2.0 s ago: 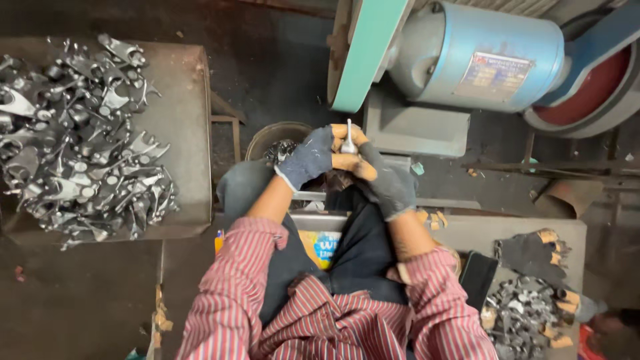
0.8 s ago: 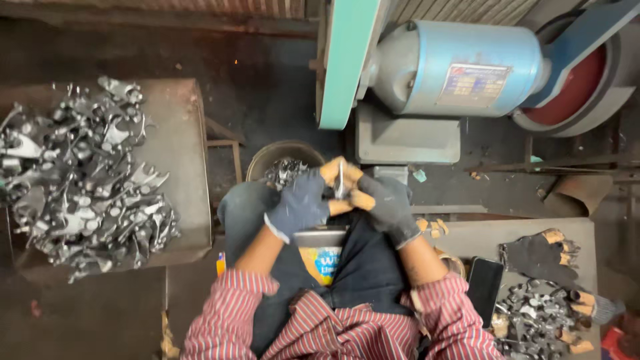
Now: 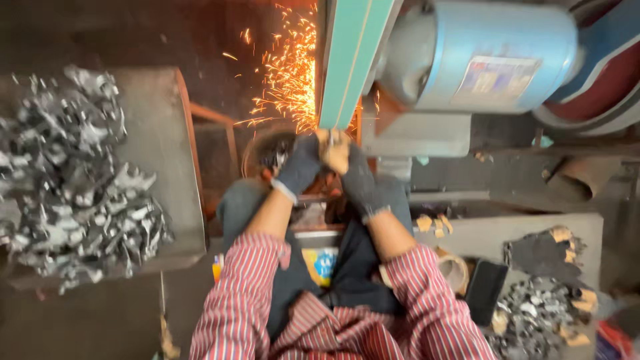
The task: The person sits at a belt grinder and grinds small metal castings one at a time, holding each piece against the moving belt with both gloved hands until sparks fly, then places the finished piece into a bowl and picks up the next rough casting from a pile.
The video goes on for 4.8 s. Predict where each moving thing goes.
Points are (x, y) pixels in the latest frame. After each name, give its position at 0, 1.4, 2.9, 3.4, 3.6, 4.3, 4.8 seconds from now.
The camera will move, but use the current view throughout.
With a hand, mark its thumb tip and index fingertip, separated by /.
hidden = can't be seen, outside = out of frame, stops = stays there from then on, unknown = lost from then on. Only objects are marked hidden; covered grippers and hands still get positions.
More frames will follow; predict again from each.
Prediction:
small forked metal casting: (134, 181) (134, 181) (349, 128) (363, 128) (350, 154) (340, 129) (341, 131)
left hand: (339, 160)/(344, 141) (254, 145)/(252, 143) (346, 131)/(347, 129) (361, 142)/(365, 143) (342, 166)/(332, 153) (337, 139)/(333, 138) (334, 143)/(344, 140)
right hand: (331, 160)/(330, 147) (360, 141)/(358, 133) (354, 128)/(347, 131) (373, 134)/(369, 123) (349, 155)/(358, 137) (338, 132)/(334, 133) (336, 135)/(332, 139)

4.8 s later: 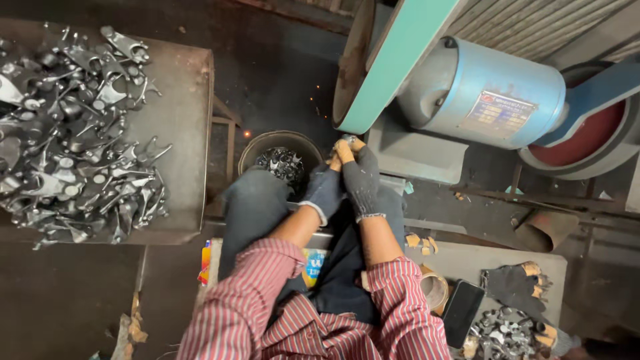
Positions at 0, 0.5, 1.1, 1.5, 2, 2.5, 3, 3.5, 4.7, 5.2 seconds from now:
small forked metal casting: (349, 141) (346, 135) (360, 140) (348, 168) (342, 146) (342, 195) (338, 145) (340, 173) (356, 151) hidden
small forked metal casting: (148, 156) (148, 156) (148, 156) (148, 156) (148, 156) (148, 156) (148, 156) (148, 156) (148, 156) (266, 157)
left hand: (339, 152)/(348, 152) (343, 139)/(343, 141) (362, 144)/(360, 142) (344, 192)/(337, 168) (346, 168)/(354, 149) (353, 216)/(353, 175) (334, 153)/(339, 151) (343, 190)/(354, 163) (325, 153)/(321, 138) (259, 160)/(249, 136)
right hand: (344, 144)/(339, 147) (353, 141)/(347, 142) (370, 150)/(367, 142) (340, 186)/(346, 172) (337, 155)/(333, 148) (345, 193)/(332, 185) (334, 146)/(329, 143) (345, 169)/(341, 161) (374, 145)/(364, 141) (305, 189)/(304, 174)

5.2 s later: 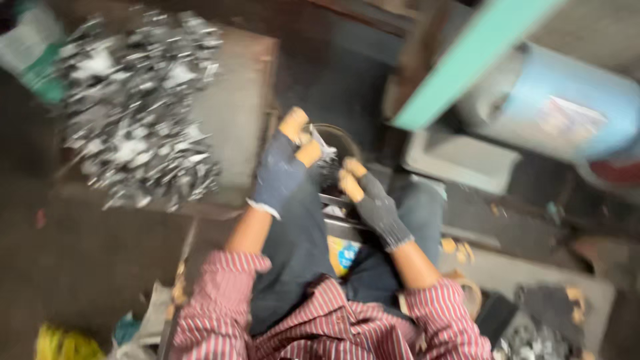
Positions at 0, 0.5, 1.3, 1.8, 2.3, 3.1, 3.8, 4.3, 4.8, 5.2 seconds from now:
small forked metal casting: (320, 145) (388, 134) (402, 139) (400, 156) (389, 138) (394, 137) (399, 136) (410, 147) (402, 153) (388, 158)
left hand: (310, 148)/(303, 124) (384, 144)/(378, 139) (395, 143)/(394, 139) (392, 168)/(392, 159) (388, 148)/(382, 146) (390, 153)/(394, 148) (398, 140)/(395, 138) (403, 155)/(398, 152) (401, 174)/(408, 156) (386, 166)/(392, 151)
right hand: (348, 181)/(347, 167) (391, 130)/(375, 130) (406, 144)/(396, 142) (395, 159)/(407, 146) (393, 140)/(390, 143) (388, 138)/(384, 141) (411, 143)/(403, 139) (408, 165)/(405, 154) (402, 170)/(396, 144) (378, 167)/(379, 152)

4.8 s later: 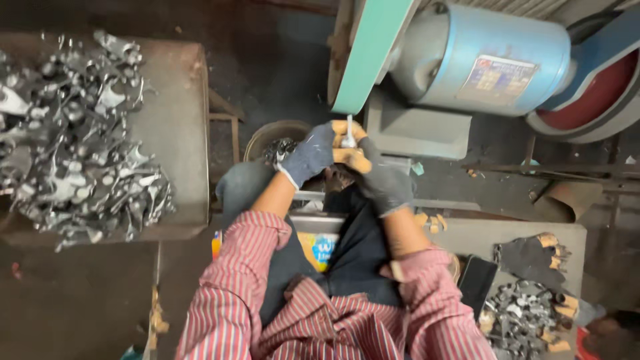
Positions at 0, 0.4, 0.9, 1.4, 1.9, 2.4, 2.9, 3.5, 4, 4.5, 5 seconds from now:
small forked metal casting: (349, 137) (340, 147) (342, 159) (344, 130) (341, 130) (346, 135) (364, 125) hidden hidden hidden hidden
small forked metal casting: hidden hidden hidden hidden hidden hidden hidden hidden (277, 147) (339, 145) (335, 122)
left hand: (354, 158)/(360, 139) (344, 152)/(347, 137) (346, 182)/(338, 141) (348, 149)/(356, 137) (338, 143)/(346, 137) (339, 145)/(338, 128) (359, 135)/(359, 135) (198, 112)/(200, 111) (278, 149)/(268, 132) (333, 156)/(332, 149) (329, 127)/(333, 127)
right hand: (355, 154)/(347, 129) (335, 155)/(334, 140) (335, 180)/(335, 160) (341, 150)/(339, 130) (334, 143)/(334, 136) (345, 138)/(338, 140) (372, 132)/(366, 129) (347, 146)/(348, 138) (295, 175)/(306, 145) (345, 147)/(322, 150) (341, 127)/(336, 125)

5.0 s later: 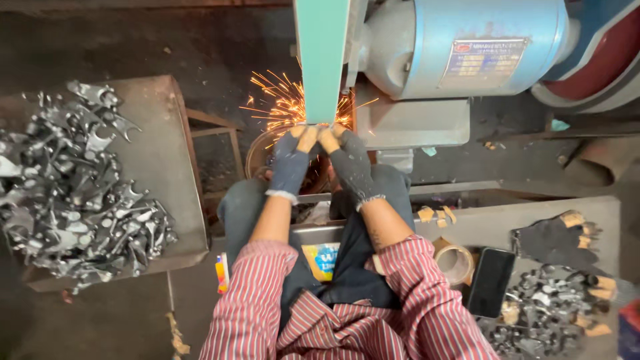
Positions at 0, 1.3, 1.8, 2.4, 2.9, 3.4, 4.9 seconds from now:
small forked metal casting: (320, 126) (320, 122) (326, 123) (328, 124) (338, 121) (343, 124) (329, 172)
left hand: (313, 133)/(319, 132) (320, 139)/(318, 133) (326, 135)/(316, 132) (319, 135)/(324, 129) (334, 125)/(334, 127) (343, 134)/(342, 127) (333, 195)/(318, 154)
right hand: (327, 131)/(322, 128) (322, 126)/(316, 131) (336, 123)/(320, 122) (326, 127)/(323, 131) (347, 123)/(340, 124) (351, 139)/(350, 125) (324, 189)/(324, 160)

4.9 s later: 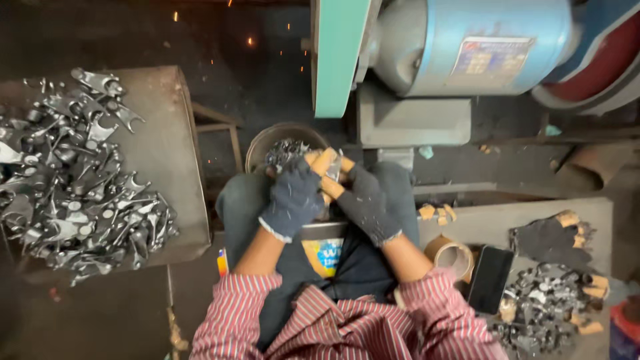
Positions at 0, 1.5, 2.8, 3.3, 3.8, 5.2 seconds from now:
small forked metal casting: (334, 168) (336, 147) hidden hidden hidden hidden
small forked metal casting: (126, 116) (126, 116) hidden (283, 149) (319, 138) (341, 141)
left hand: (337, 191)/(325, 149) (340, 167)/(336, 133) (159, 108)/(157, 102) (313, 149)/(307, 137) (326, 144)/(329, 136) (340, 157)/(338, 145)
right hand: (329, 184)/(329, 156) (338, 152)/(332, 147) (316, 186)/(321, 167) (323, 161)/(320, 145) (332, 127)/(320, 132) (344, 142)/(356, 124)

